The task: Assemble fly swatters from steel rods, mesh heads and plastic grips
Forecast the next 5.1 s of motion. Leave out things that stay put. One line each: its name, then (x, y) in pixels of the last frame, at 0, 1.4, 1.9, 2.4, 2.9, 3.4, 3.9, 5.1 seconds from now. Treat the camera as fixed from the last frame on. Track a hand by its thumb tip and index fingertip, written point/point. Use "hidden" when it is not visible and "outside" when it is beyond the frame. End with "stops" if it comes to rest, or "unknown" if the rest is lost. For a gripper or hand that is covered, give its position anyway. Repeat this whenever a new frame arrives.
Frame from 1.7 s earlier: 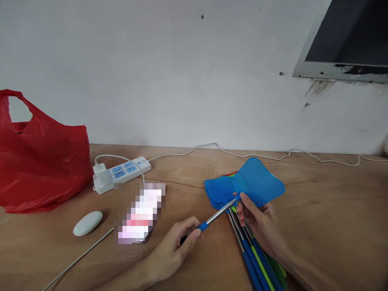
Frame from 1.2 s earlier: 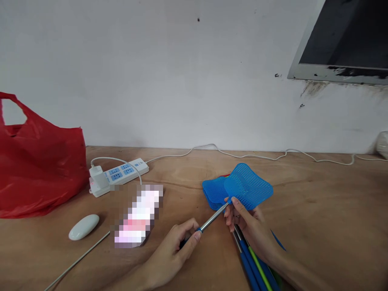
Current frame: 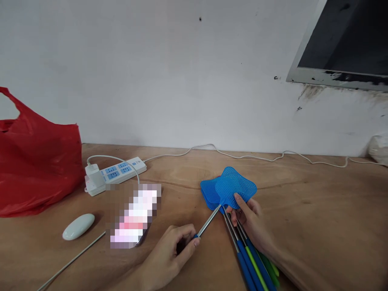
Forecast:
blue mesh swatter head: (235, 188) (206, 185) (208, 189) (211, 186) (203, 188) stops
steel rod: (209, 221) (198, 213) (213, 221) (219, 210) (215, 218) stops
blue plastic grip: (185, 250) (184, 263) (219, 264) (233, 262) stops
red mesh swatter head: (227, 176) (227, 176) (227, 176) (227, 176) (235, 177) (237, 180) (248, 164) (245, 180)
steel rod: hidden hidden hidden hidden (249, 214) (250, 214) (257, 195) (220, 209)
red plastic grip: hidden hidden hidden hidden (271, 247) (271, 248) (273, 232) (199, 232)
left hand: (201, 238)/(190, 254) (197, 228)/(191, 243) (191, 227)/(193, 236) (190, 228)/(191, 238) (189, 229)/(191, 239) (189, 229)/(190, 240) (189, 231)/(190, 241) (197, 236)/(194, 246)
right hand: (236, 194)/(232, 208) (232, 195)/(228, 188) (214, 226)/(215, 219) (223, 223)/(219, 224) (245, 199)/(247, 203) (242, 202)/(246, 206) (246, 181)/(251, 187) (229, 198)/(228, 200)

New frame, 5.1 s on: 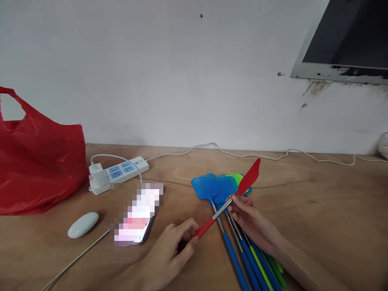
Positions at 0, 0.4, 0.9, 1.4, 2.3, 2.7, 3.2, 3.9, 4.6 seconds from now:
red mesh swatter head: (249, 177) (250, 186) (246, 192) (257, 175) (240, 187) (250, 194) (284, 172) (222, 179) (198, 203)
steel rod: (223, 208) (218, 220) (216, 224) (222, 214) (213, 219) (216, 222) (245, 200) (259, 237) (258, 250)
red plastic grip: (201, 231) (199, 239) (196, 245) (198, 242) (190, 244) (190, 243) (192, 241) hidden hidden
left hand: (199, 235)/(197, 245) (208, 235)/(204, 250) (209, 238)/(199, 260) (207, 238)/(205, 257) (208, 234)/(203, 254) (209, 235)/(204, 258) (203, 236)/(194, 259) (179, 215)/(182, 211) (183, 202)/(183, 194)
right hand: (232, 197)/(231, 198) (227, 207)/(229, 210) (226, 208)/(229, 213) (247, 187)/(242, 193) (231, 198)/(227, 205) (221, 212)/(218, 215) (260, 181)/(262, 186) (234, 193)/(228, 205) (221, 219)/(232, 237)

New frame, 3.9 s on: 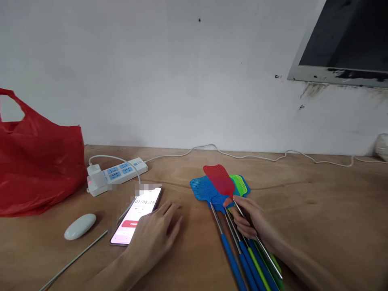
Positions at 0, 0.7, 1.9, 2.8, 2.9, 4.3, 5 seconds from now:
red mesh swatter head: (219, 180) (196, 204) (192, 199) (179, 203) (181, 202) (174, 199) (174, 198)
steel rod: (257, 238) (256, 252) (248, 248) (254, 242) (253, 242) (254, 242) (259, 236)
left hand: (177, 216)/(181, 212) (181, 203)/(181, 196) (170, 197)/(167, 193) (185, 222)/(186, 219) (188, 229)/(190, 216) (184, 228)/(184, 208) (179, 228)/(179, 208)
right hand: (232, 194)/(227, 206) (219, 220)/(230, 238) (216, 223)/(231, 248) (224, 203)/(230, 224) (224, 203)/(230, 224) (226, 201)/(229, 221) (233, 192)/(236, 210)

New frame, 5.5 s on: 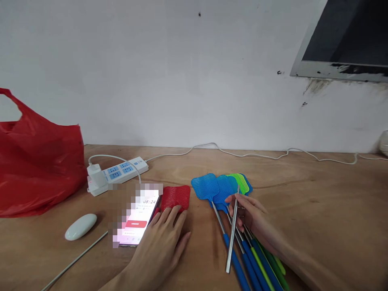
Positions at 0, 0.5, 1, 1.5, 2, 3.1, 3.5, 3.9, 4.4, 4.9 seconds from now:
steel rod: (232, 233) (205, 235) (193, 235) (189, 248) (190, 247) (191, 254) stops
left hand: (186, 232)/(186, 213) (184, 230)/(187, 212) (179, 237)/(199, 217) (196, 238)/(198, 210) (190, 236)/(195, 214) (192, 231)/(198, 222) (196, 232)/(196, 208) (194, 231)/(195, 211) (195, 229)/(195, 215) (200, 229)/(194, 204)
right hand: (234, 193)/(226, 203) (224, 210)/(215, 196) (228, 203)/(223, 204) (228, 205)/(220, 208) (228, 208)/(220, 211) stops

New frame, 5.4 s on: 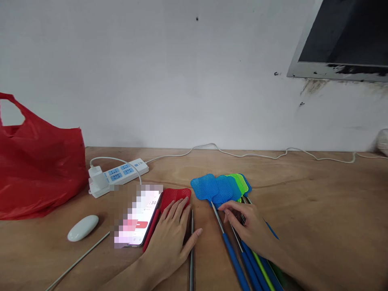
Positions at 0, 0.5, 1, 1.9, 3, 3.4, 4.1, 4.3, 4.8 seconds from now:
blue mesh swatter head: (205, 187) (205, 187) (205, 187) (227, 164) (270, 187) (275, 173) (244, 170) stops
steel rod: (218, 218) (218, 218) (218, 218) (233, 198) (227, 210) (241, 204) (241, 230) (241, 231) (243, 234)
blue plastic grip: (235, 262) (235, 262) (235, 262) (243, 239) (198, 230) (191, 227) (165, 217) (168, 218) hidden
steel rod: (192, 251) (191, 249) (190, 242) (189, 235) stops
left hand: (200, 230)/(194, 208) (198, 229)/(196, 211) (196, 226)/(195, 212) (194, 224)/(196, 218) (199, 232)/(193, 248) (195, 230)/(190, 241) (167, 215)/(159, 221) (175, 210)/(171, 204) (166, 216)/(174, 214)
right hand: (225, 210)/(218, 213) (225, 210)/(218, 215) (217, 226)/(228, 230) (231, 197)/(230, 194) (230, 208)/(228, 210) (251, 187)/(250, 191) (235, 194)/(237, 205) (234, 194)/(235, 205) (234, 195)/(234, 206)

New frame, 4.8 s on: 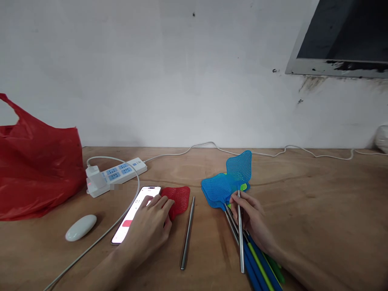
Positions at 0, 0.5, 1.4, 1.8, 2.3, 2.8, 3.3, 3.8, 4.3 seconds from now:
blue mesh swatter head: (239, 168) (229, 170) (197, 199) (195, 203) (176, 185) (174, 197) (179, 196) (182, 198) (185, 198)
steel rod: (241, 231) (255, 234) (259, 251) (256, 250) (257, 251) (256, 245) stops
left hand: (164, 215)/(172, 213) (162, 211)/(173, 203) (178, 206)/(180, 193) (180, 206)/(178, 197) (166, 191)/(157, 191) (163, 188)/(163, 185) (180, 213)/(184, 207) (172, 215)/(186, 211) (174, 223)/(192, 210)
right hand: (231, 193)/(232, 204) (236, 190)/(230, 202) (220, 218)/(235, 239) (217, 219)/(237, 241) (216, 214)/(232, 237) (222, 204)/(230, 228) stops

